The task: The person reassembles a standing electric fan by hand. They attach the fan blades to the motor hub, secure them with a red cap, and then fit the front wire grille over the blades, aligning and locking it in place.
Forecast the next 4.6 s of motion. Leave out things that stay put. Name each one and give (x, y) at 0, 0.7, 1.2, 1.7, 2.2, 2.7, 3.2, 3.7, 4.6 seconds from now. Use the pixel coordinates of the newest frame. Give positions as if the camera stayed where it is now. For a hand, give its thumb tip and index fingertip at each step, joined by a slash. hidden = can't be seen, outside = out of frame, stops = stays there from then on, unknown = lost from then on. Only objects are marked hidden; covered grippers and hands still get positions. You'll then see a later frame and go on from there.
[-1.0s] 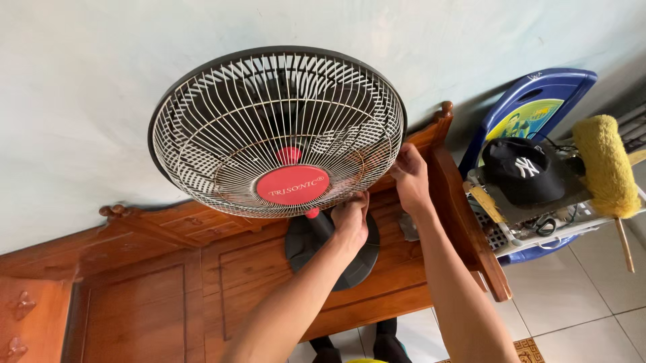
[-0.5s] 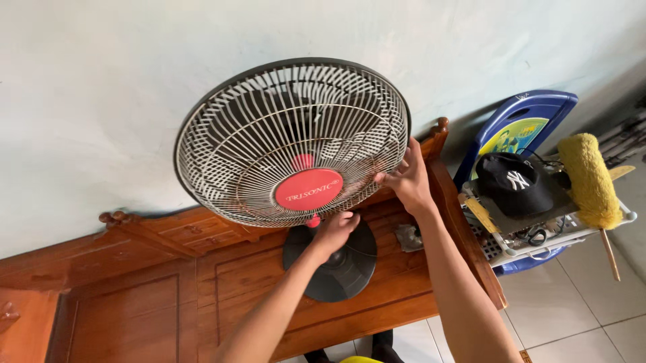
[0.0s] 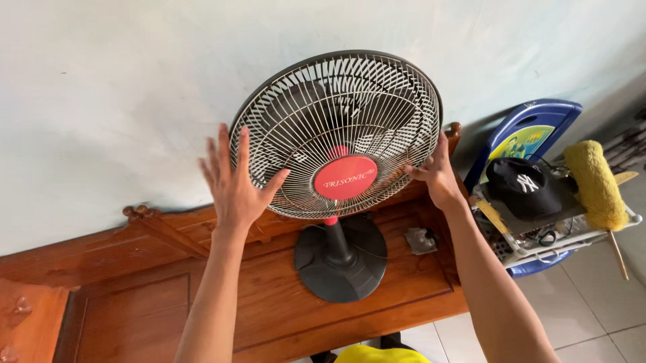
black standing fan with wire grille and red badge: (339, 159) (336, 166) (334, 166) (334, 171) (335, 170) (338, 165) (339, 169) (332, 181) (332, 186)
left hand: (286, 171)/(243, 127) (287, 174)/(251, 129) (286, 172)/(250, 126) (280, 174)/(228, 117) (278, 172)/(230, 115) (277, 160)/(234, 124) (263, 167)/(231, 133) (241, 175)/(243, 160) (236, 172)/(241, 159)
right hand: (408, 164)/(431, 123) (376, 136)/(390, 97) (337, 173)/(342, 174) (383, 148)/(415, 71) (391, 143)/(434, 80) (408, 155)/(446, 106) (416, 150)/(448, 102) (423, 153)/(429, 123) (429, 154)/(431, 124)

